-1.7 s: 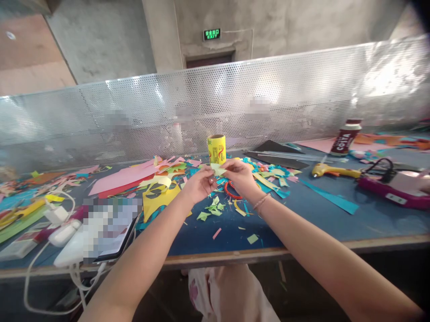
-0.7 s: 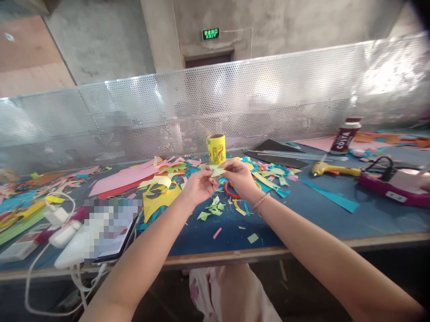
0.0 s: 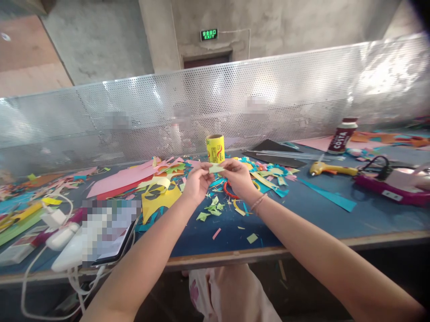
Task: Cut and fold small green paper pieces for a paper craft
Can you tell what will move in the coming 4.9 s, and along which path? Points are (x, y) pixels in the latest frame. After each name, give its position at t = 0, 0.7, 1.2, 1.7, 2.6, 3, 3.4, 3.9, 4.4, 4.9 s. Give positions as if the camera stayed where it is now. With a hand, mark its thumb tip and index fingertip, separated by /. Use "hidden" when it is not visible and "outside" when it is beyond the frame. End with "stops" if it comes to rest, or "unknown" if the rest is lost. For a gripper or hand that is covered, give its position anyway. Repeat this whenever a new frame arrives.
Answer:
right hand: (217, 171)/(220, 167) (219, 167)/(224, 165) (217, 168)/(222, 167) (217, 169)/(220, 168) (217, 167)/(217, 166) (217, 168)/(218, 166) (216, 169)/(217, 167) (212, 174)/(214, 168) stops

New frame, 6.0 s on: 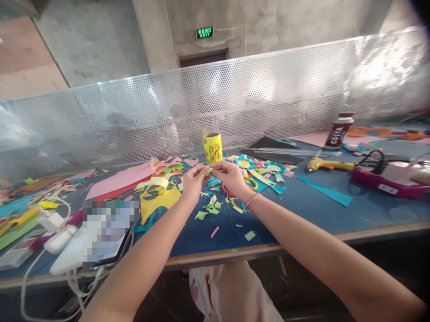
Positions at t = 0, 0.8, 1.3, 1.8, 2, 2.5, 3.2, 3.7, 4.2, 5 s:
small light green paper piece: (209, 169) (209, 169) (209, 173) (209, 169) (209, 170) (201, 168) (196, 164) stops
red-handled scissors: (226, 189) (226, 189) (226, 189) (226, 189) (226, 189) (226, 189) (227, 168) (216, 176) (216, 177) hidden
left hand: (209, 167)/(210, 167) (208, 166)/(209, 170) (209, 167)/(210, 175) (211, 170)/(211, 172) (213, 172)/(210, 172) (206, 170)/(201, 170) (196, 165)/(195, 165) stops
right hand: (211, 170)/(208, 167) (211, 170)/(208, 170) (210, 171)/(211, 173) (211, 171)/(208, 170) (212, 172)/(210, 172) (222, 171)/(220, 170) (227, 171)/(234, 165) (211, 179)/(215, 177) (210, 179)/(215, 178) unknown

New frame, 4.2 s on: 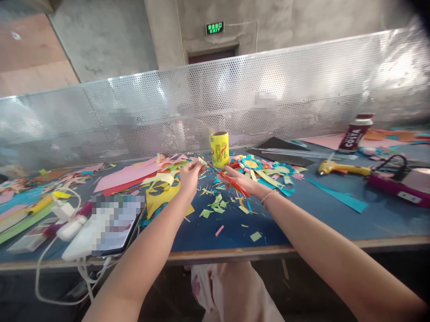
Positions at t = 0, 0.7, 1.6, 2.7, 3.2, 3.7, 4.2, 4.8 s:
small light green paper piece: (202, 161) (202, 161) (201, 163) (203, 164) (205, 164) (211, 166) (215, 170) (215, 171)
red-handled scissors: (224, 175) hidden (222, 176) (222, 175) (228, 171) (236, 187) stops
left hand: (203, 161)/(202, 163) (202, 161)/(201, 162) (200, 161)/(197, 162) (203, 162)/(202, 163) (206, 164)/(204, 165) (213, 169)/(210, 167) (216, 172)/(214, 171) (216, 170)/(214, 171)

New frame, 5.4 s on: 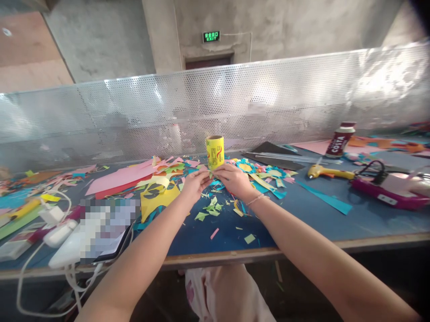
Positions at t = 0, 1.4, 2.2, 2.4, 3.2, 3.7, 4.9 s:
right hand: (217, 174)/(210, 176) (220, 166)/(222, 168) (221, 165)/(225, 166) (217, 170)/(221, 170) (215, 173)/(215, 176) (216, 174)/(216, 177) (215, 175)/(211, 175)

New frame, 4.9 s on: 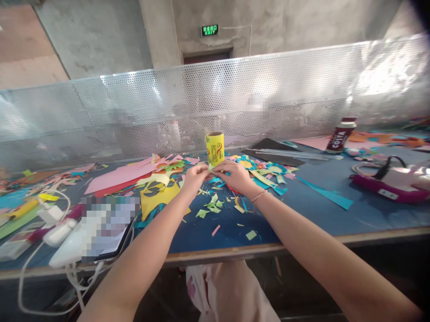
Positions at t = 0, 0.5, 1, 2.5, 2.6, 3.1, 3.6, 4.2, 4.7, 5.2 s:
right hand: (215, 172)/(211, 172) (215, 173)/(211, 173) (215, 173)/(211, 173) (216, 173)/(213, 174) (216, 173)/(212, 173) (219, 169)/(218, 172) (219, 167)/(220, 172) (218, 166)/(221, 167) (214, 170)/(214, 169) (217, 169)/(217, 172)

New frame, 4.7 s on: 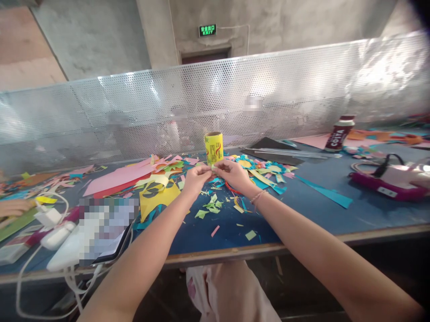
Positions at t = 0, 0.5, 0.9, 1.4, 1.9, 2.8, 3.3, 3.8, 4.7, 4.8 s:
right hand: (213, 170)/(213, 169) (216, 169)/(216, 172) (215, 167)/(218, 173) (215, 168)/(223, 175) (215, 169)/(221, 176) (218, 169)/(215, 170) (217, 170)/(210, 167) (216, 170)/(217, 174) stops

